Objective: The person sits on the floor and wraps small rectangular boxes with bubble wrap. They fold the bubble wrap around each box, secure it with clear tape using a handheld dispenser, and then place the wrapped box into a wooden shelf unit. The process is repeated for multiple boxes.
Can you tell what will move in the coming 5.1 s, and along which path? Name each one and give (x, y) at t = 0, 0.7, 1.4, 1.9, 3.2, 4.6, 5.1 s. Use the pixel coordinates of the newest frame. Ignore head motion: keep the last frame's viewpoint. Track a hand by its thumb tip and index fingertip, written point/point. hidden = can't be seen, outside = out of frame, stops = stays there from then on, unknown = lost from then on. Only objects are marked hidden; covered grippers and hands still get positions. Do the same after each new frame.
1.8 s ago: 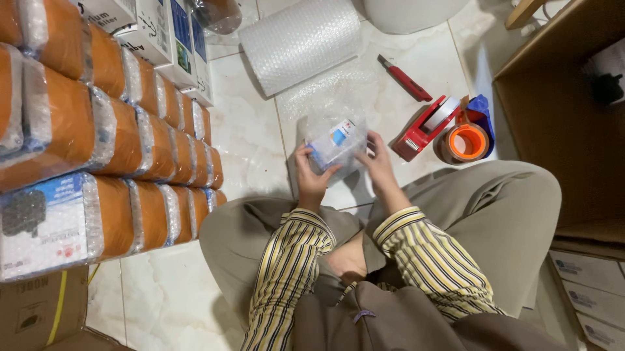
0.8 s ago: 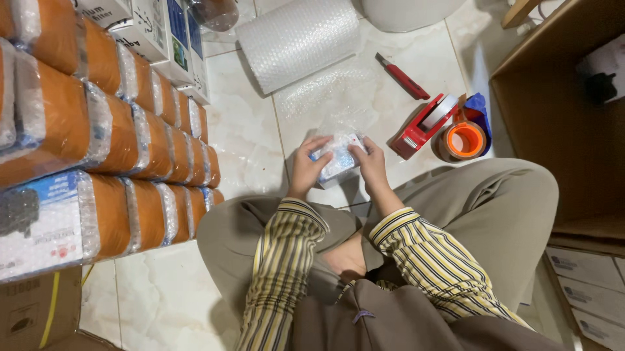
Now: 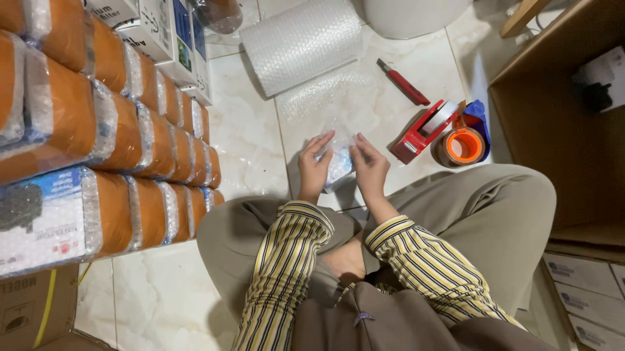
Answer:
bubble-wrapped water pump box: (339, 164) (337, 163) (335, 163) (338, 155) (340, 156) (341, 152) (351, 158)
blue and orange tape gun: (465, 139) (465, 139) (465, 139) (465, 139) (465, 139) (463, 138) (447, 88)
left hand: (331, 148)/(334, 130) (327, 149)/(336, 138) (340, 164)/(339, 155) (342, 171)/(326, 139) (343, 170)/(347, 161) (350, 157)/(333, 145) (350, 175)/(345, 131)
right hand: (350, 147)/(353, 137) (339, 159)/(333, 152) (343, 161)/(338, 160) (336, 164)/(339, 156) (383, 151)/(383, 150) (470, 145)/(482, 143) (439, 124)/(446, 73)

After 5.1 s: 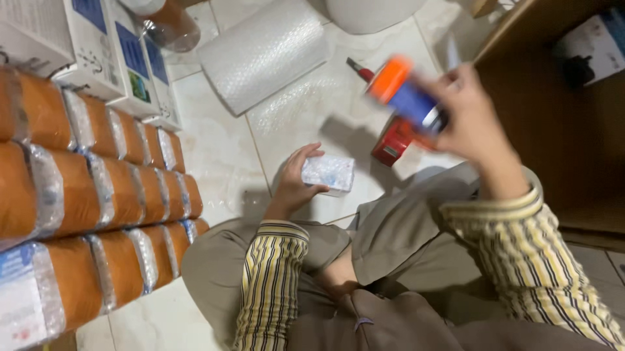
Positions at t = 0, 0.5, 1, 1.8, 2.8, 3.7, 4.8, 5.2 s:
bubble-wrapped water pump box: (328, 174) (304, 173) (278, 172) (279, 163) (282, 157) (285, 161) (296, 165) (275, 164)
blue and orange tape gun: (410, 100) (345, 171) (325, 177) (315, 173) (316, 173) (346, 190) (453, 128) (453, 128)
left hand: (330, 191)/(317, 147) (343, 201)/(329, 141) (267, 180)/(260, 142) (304, 187)/(304, 148) (307, 185)/(307, 150) (303, 175)/(290, 149) (315, 226)/(261, 203) (270, 267)/(194, 267)
right hand: (411, 133)/(410, 80) (366, 197)/(337, 163) (345, 201)/(319, 170) (341, 196)/(313, 162) (336, 200)/(313, 162) (343, 201)/(324, 175) (422, 55)/(422, 40) (294, 198)/(298, 147)

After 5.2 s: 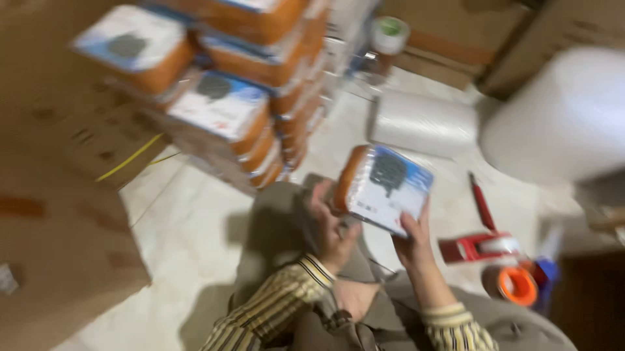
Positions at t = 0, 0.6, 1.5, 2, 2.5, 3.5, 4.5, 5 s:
bubble-wrapped water pump box: (385, 189) (224, 96) (218, 103) stops
small bubble wrap roll: (423, 125) (423, 125) (423, 125) (431, 129) (411, 183) (438, 135) stops
blue and white water pump box: outside outside outside outside outside outside outside (448, 157)
left hand: (365, 228)/(320, 185) (206, 115)/(166, 123) (386, 174)/(382, 151) (429, 199)/(434, 177) (388, 262)/(389, 240) (397, 247)/(387, 240) (438, 247)/(445, 218) (408, 205)/(403, 169)
right hand: (402, 211)/(425, 188) (339, 267)/(348, 214) (422, 248)/(420, 225) (441, 229)/(448, 215) (394, 223)/(396, 212) outside (576, 258)/outside (420, 200)/(448, 187)

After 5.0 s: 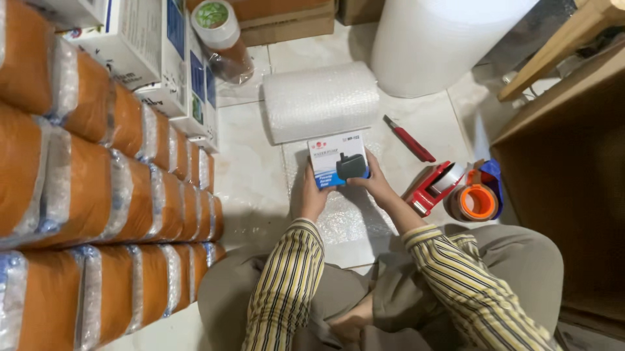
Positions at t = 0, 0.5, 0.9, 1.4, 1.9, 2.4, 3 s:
small bubble wrap roll: (320, 101) (320, 101) (320, 101) (320, 101) (320, 101) (328, 149) (327, 117)
blue and white water pump box: (338, 159) (334, 147) (339, 137) (343, 145) (367, 264) stops
left hand: (338, 189)/(311, 159) (333, 180)/(306, 157) (332, 179)/(304, 154) (330, 181)/(301, 158) (333, 219)/(335, 215) (345, 257)/(348, 261) (359, 295)/(355, 290)
right hand: (345, 182)/(360, 149) (332, 180)/(348, 145) (334, 176)/(348, 144) (338, 176)/(359, 145) (351, 236)/(334, 204) (365, 248)/(361, 245) (335, 196)/(324, 163)

